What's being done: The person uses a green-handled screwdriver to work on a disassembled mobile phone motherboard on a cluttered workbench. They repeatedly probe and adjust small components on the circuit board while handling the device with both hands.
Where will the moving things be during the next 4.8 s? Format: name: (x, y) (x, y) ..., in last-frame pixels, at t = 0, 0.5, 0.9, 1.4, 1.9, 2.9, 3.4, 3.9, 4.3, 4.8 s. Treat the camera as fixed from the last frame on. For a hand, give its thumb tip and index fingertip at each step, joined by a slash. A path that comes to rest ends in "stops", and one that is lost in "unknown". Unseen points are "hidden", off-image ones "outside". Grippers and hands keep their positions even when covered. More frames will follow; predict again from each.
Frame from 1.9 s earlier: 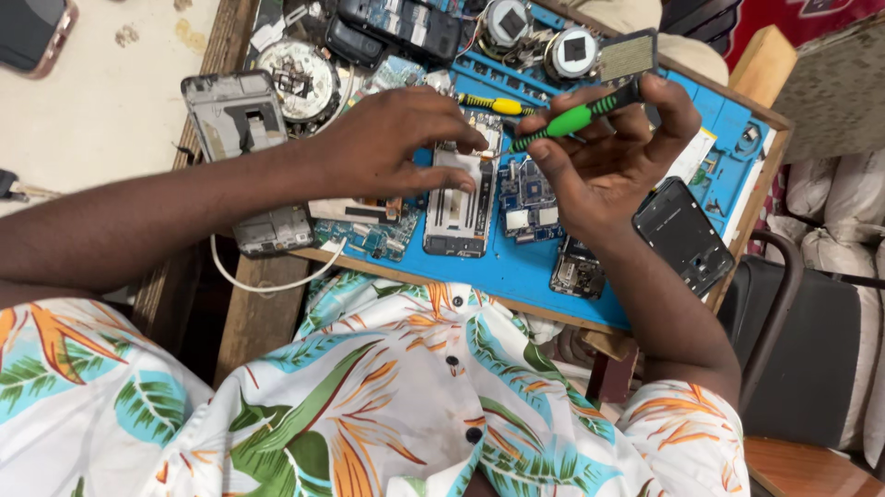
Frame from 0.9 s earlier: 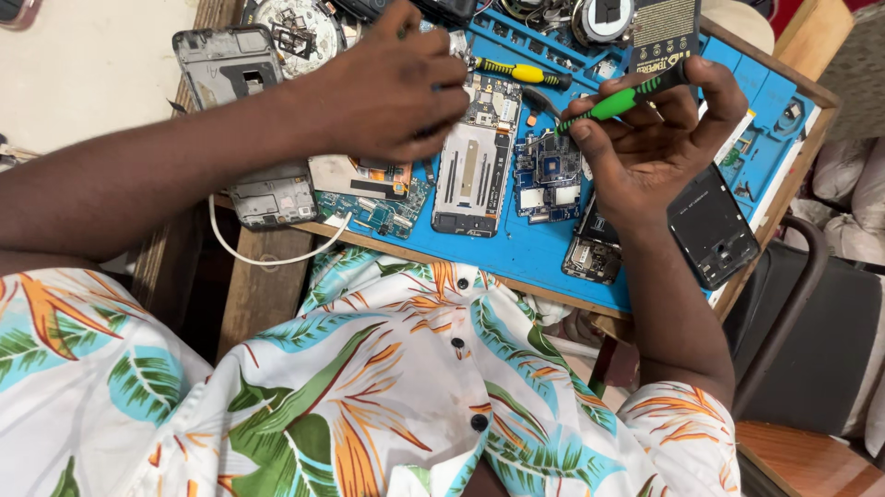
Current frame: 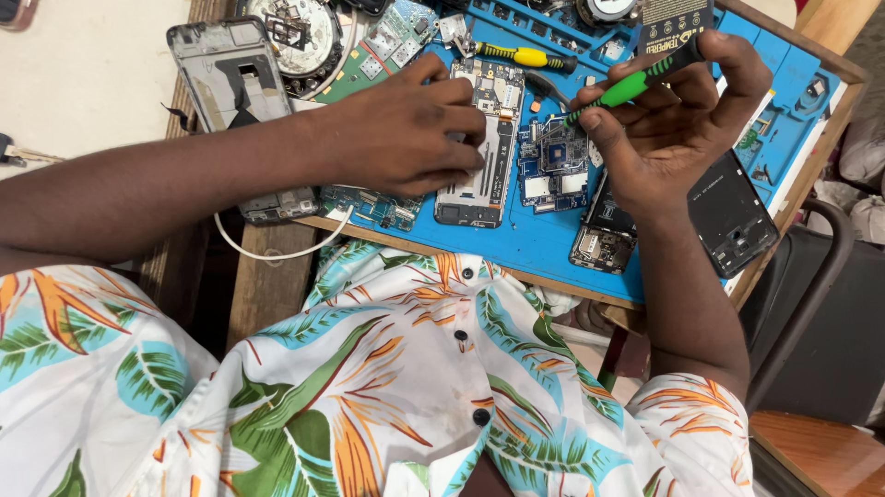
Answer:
green-handled screwdriver: (625, 90) (622, 87) (624, 86) (617, 85) (578, 83) (575, 80) (550, 96) (541, 94) (543, 99) (552, 92)
left hand: (458, 182)/(455, 168) (460, 183)/(461, 163) (456, 185)/(455, 174) (452, 148)/(452, 110) (442, 121)/(422, 100) stops
right hand: (593, 112)/(710, 48) (588, 111)/(691, 52) (587, 111)/(690, 48) (584, 110)/(685, 47) (554, 102)/(636, 57) (554, 102)/(638, 52) (532, 121)/(594, 80) (534, 107)/(567, 73) (533, 108)/(575, 81) (556, 102)/(588, 70)

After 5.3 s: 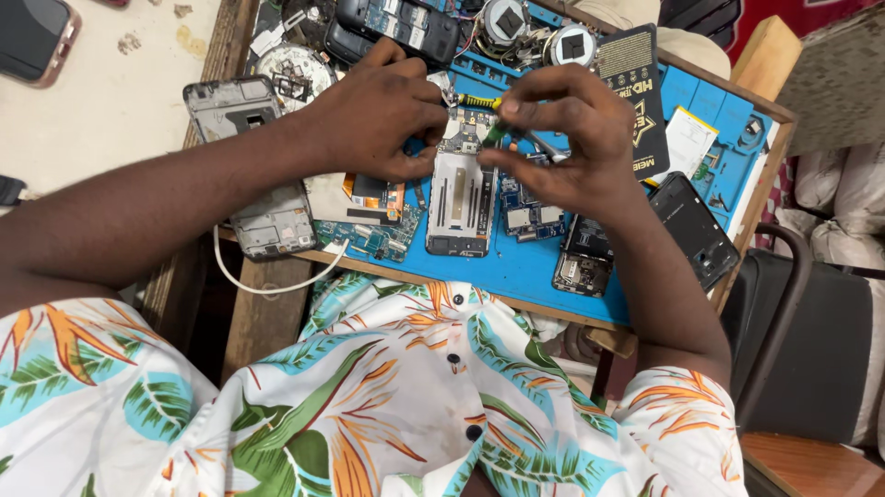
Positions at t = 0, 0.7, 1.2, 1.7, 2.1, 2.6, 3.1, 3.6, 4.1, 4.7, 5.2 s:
green-handled screwdriver: (498, 131) (511, 118) (506, 129) (514, 113) (513, 116) (521, 109) (513, 117) (517, 116) (513, 118) (520, 121) (522, 117)
right hand: (488, 154)/(508, 122) (493, 145)/(518, 97) (502, 145)/(520, 104) (496, 134)/(531, 91) (500, 133)/(521, 98) (506, 136)/(541, 95) (504, 137)/(530, 100) (506, 134)/(529, 100) (500, 143)/(529, 102) (518, 133)/(540, 97) (507, 140)/(535, 103)

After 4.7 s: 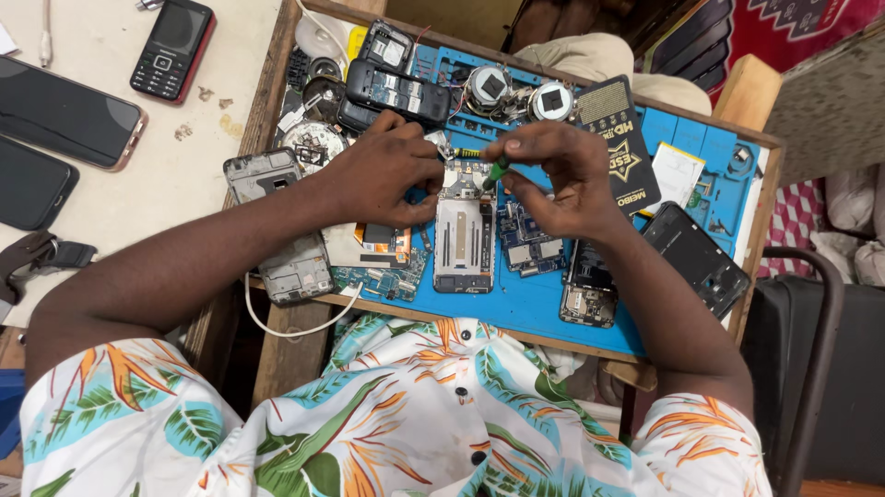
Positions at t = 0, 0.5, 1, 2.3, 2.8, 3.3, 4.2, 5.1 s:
right hand: (498, 180)/(510, 149) (490, 187)/(505, 154) (485, 187)/(507, 144) (485, 188)/(505, 148) (489, 186)/(500, 150) (483, 189)/(504, 149) (486, 180)/(505, 141) (483, 191)/(500, 151)

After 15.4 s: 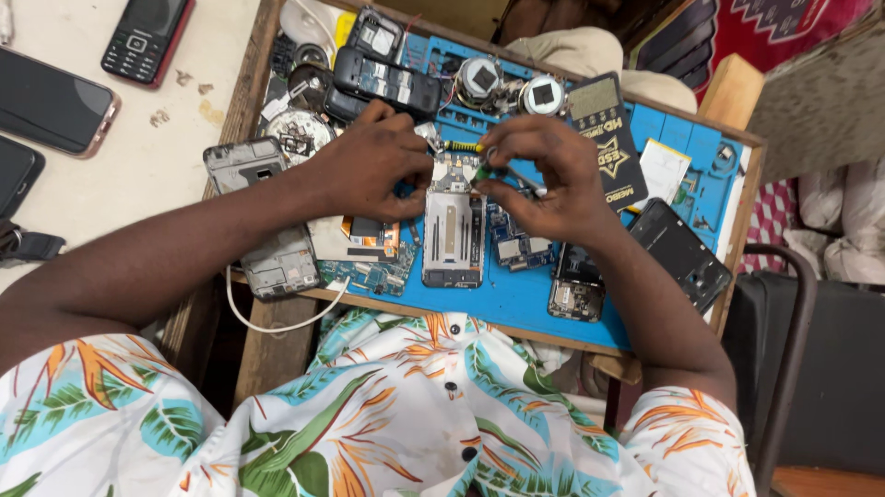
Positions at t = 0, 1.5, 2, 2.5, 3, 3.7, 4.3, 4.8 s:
green-handled screwdriver: (483, 171) (489, 163) (487, 165) (491, 158) (508, 129) stops
right hand: (488, 182)/(498, 161) (489, 177)/(511, 145) (488, 178)/(507, 148) (491, 171)/(512, 134) (503, 140)/(541, 94) (504, 139)/(541, 90) (500, 136)/(535, 81) (498, 138)/(533, 80)

